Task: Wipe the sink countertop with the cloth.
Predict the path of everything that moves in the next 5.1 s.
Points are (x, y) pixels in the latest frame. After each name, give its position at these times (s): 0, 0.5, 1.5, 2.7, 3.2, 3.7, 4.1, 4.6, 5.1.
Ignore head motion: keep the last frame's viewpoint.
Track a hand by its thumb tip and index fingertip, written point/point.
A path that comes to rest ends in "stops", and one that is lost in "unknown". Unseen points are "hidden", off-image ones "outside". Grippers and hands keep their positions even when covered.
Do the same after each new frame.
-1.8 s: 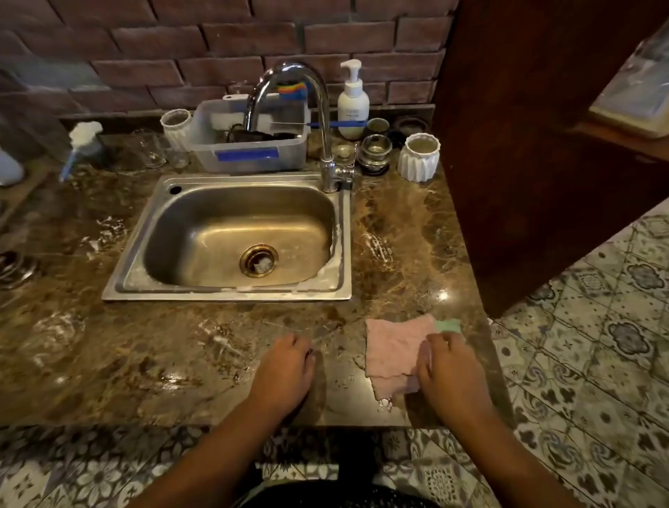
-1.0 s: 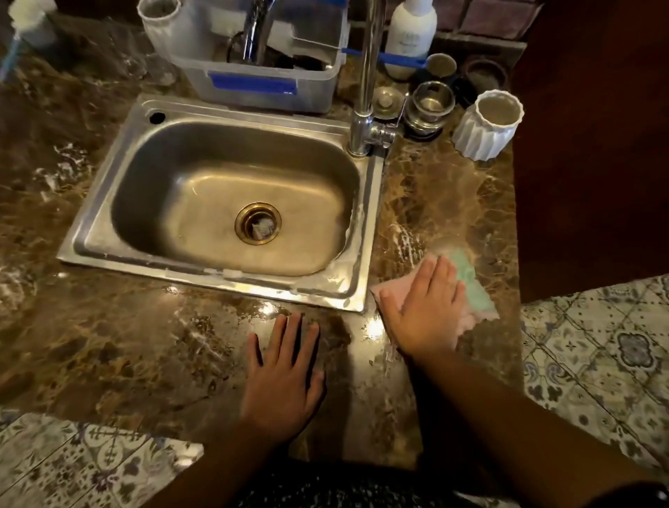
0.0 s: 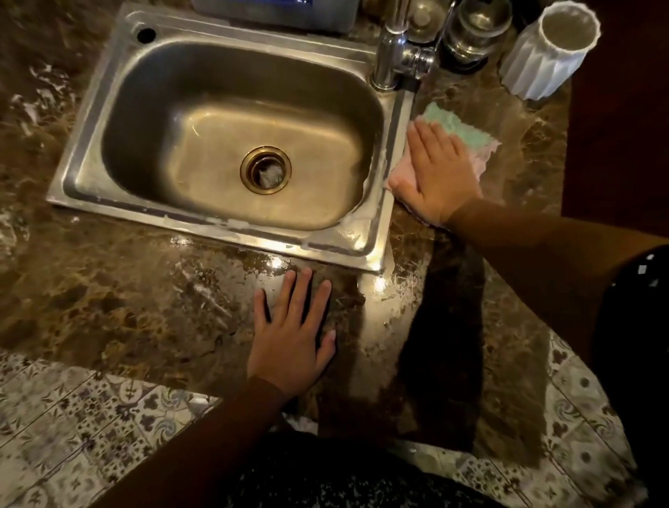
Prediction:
pink and green cloth: (444, 157) (402, 341) (447, 149) (283, 311) (104, 265) outside outside (142, 302) (107, 288)
left hand: (329, 330)/(321, 284) (327, 329)/(321, 284) (328, 329)/(320, 283) (193, 372)/(200, 359) (13, 307)/outside outside outside outside outside
right hand: (393, 174)/(415, 132) (343, 365)/(370, 311) (403, 168)/(418, 124) (221, 343)/(255, 279) (55, 312)/(78, 242) outside outside (98, 342)/(124, 279) (55, 332)/(97, 266)

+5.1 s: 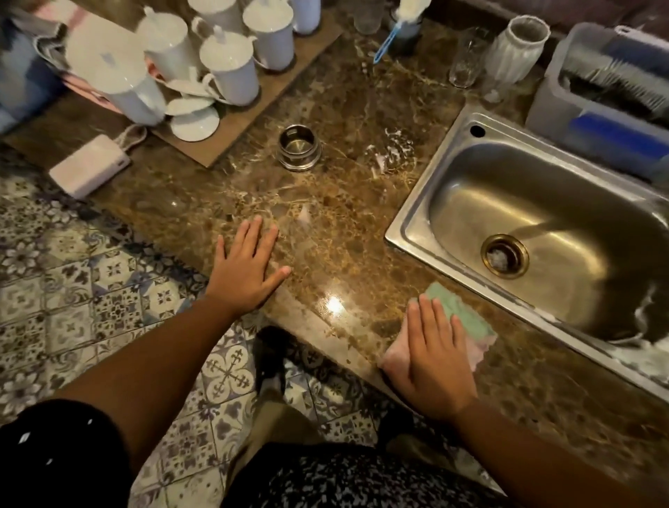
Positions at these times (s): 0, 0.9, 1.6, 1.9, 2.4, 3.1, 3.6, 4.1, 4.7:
pink and green cloth: (441, 335) (342, 231) (409, 136) (411, 102) (366, 169) (305, 271) (388, 156) (391, 97) (355, 198)
left hand: (287, 264)/(272, 224) (265, 212)/(267, 180) (266, 213)/(267, 186) (267, 206)/(267, 183) (266, 214)/(267, 188) (266, 210)/(269, 184) (266, 216)/(269, 186) (264, 221)/(268, 185) (268, 212)/(269, 182)
right hand: (384, 357)/(414, 306) (300, 204)/(359, 210) (369, 122)/(420, 115) (370, 103)/(404, 80) (323, 193)/(332, 158) (274, 226)/(327, 237) (357, 125)/(396, 123) (340, 104)/(358, 78) (300, 225)/(313, 180)

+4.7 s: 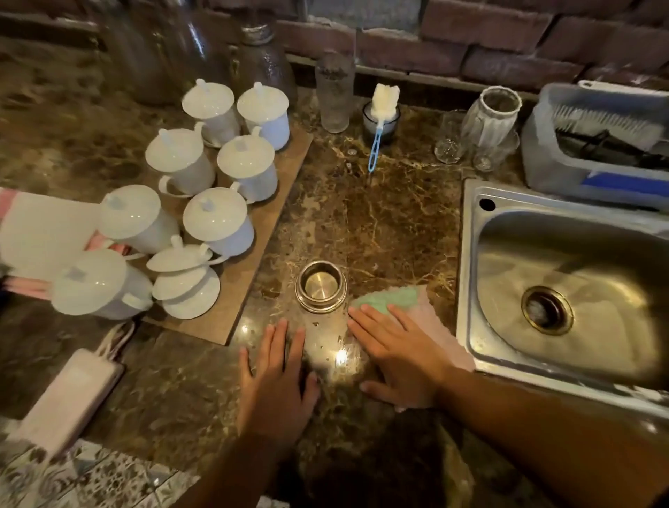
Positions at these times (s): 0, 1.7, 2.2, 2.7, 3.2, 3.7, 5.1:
pink and green cloth: (410, 330) outside outside outside (566, 394) (507, 317) (504, 341)
left hand: (313, 375)/(298, 332) (356, 451)/(377, 457) unknown
right hand: (360, 384)/(351, 318) outside outside outside/(658, 452) (607, 371)/(579, 370) (503, 330)/(506, 317) (456, 310)/(486, 296)

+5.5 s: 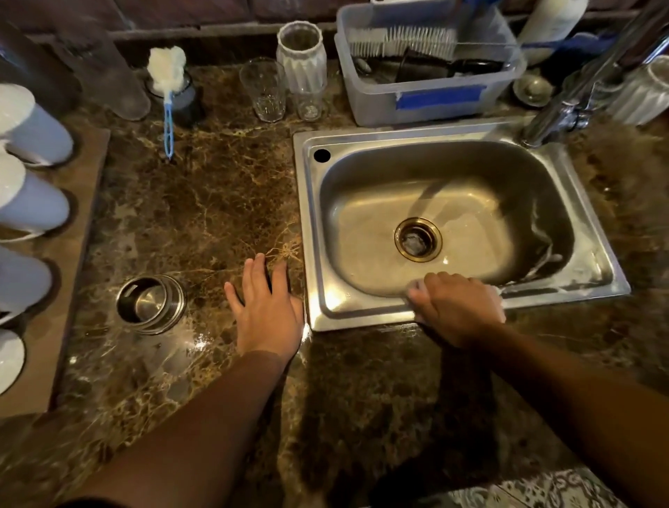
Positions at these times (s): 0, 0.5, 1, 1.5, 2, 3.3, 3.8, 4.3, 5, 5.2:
pink and green cloth: (460, 304) (393, 312) (530, 299) (586, 225) (552, 173) (581, 260) (523, 167) (584, 249) (589, 186) (605, 271)
left hand: (287, 297)/(279, 263) (289, 294)/(279, 263) (352, 285)/(323, 264) (475, 283)/(446, 302) (465, 283)/(444, 306) (464, 282)/(441, 303) (458, 285)/(438, 304) (465, 284)/(440, 304) (452, 283)/(446, 302) (450, 286)/(444, 301)
right hand: (408, 296)/(419, 296) (340, 298)/(362, 294) (482, 290)/(484, 291) (550, 248)/(551, 251) (533, 212)/(530, 206) (534, 265)/(535, 282) (517, 191)/(518, 191) (556, 267)/(543, 276) (554, 212)/(569, 178) (579, 295)/(584, 273)

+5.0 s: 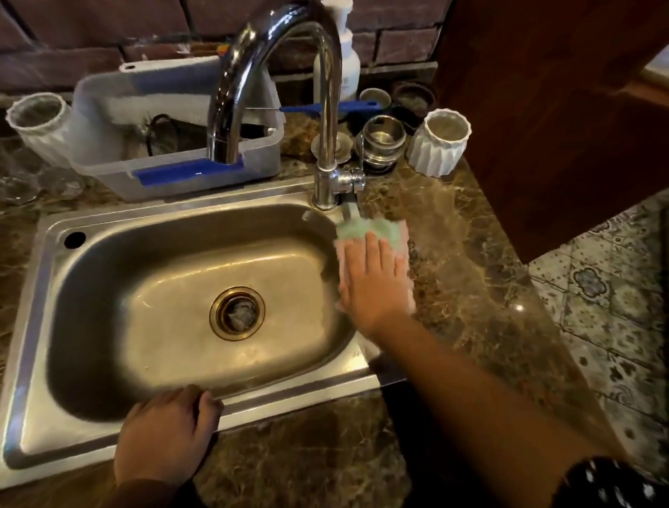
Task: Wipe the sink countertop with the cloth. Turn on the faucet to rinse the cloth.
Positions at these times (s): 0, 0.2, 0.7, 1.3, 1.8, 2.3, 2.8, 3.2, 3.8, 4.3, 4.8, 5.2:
pink and green cloth: (374, 251) (390, 350) (371, 232) (393, 386) outside outside outside hidden (218, 337) (242, 280) (251, 262) (255, 267)
left hand: (211, 387)/(204, 411) (212, 389)/(204, 410) (208, 389)/(201, 415) (208, 397)/(210, 413) outside/(29, 471) outside unknown
right hand: (340, 283)/(357, 243) (353, 387)/(376, 351) (337, 254)/(347, 215) (340, 410)/(353, 381) outside outside outside outside (311, 242)/(302, 255) (356, 142)/(350, 155) (359, 135)/(343, 163) (366, 138)/(347, 161)

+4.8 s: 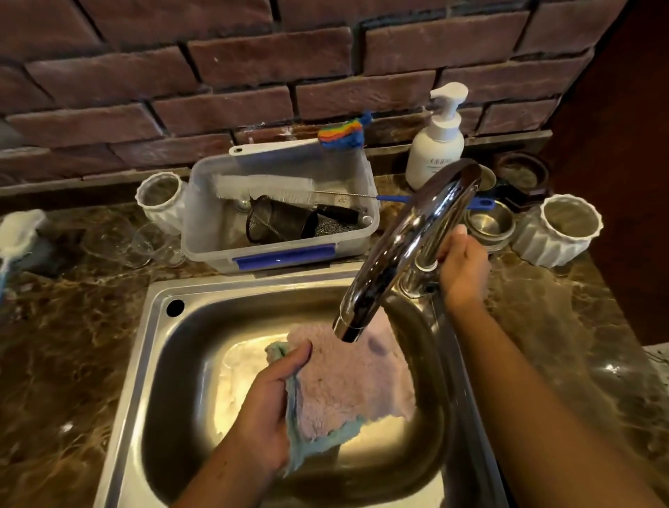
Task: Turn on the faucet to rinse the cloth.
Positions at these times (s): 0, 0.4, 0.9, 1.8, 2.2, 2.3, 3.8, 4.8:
pink and green cloth: (345, 382) (348, 389) (340, 402) (308, 388) (309, 409) (308, 409) (308, 423) (314, 402)
chrome faucet handle: (447, 262) (448, 268) (461, 260) (453, 280) stops
left hand: (310, 341)/(335, 345) (314, 354)/(338, 354) (309, 369)/(339, 369) (293, 376)/(326, 375) (297, 388)/(309, 375) (306, 397)/(315, 376) (278, 391)/(299, 394) (296, 384)/(299, 376)
right hand: (463, 226)/(440, 251) (472, 230)/(444, 249) (457, 253)/(461, 250) (299, 373)/(304, 386) (330, 352)/(314, 361) (314, 359)/(306, 366) (341, 354)/(341, 371) (345, 359)/(338, 359)

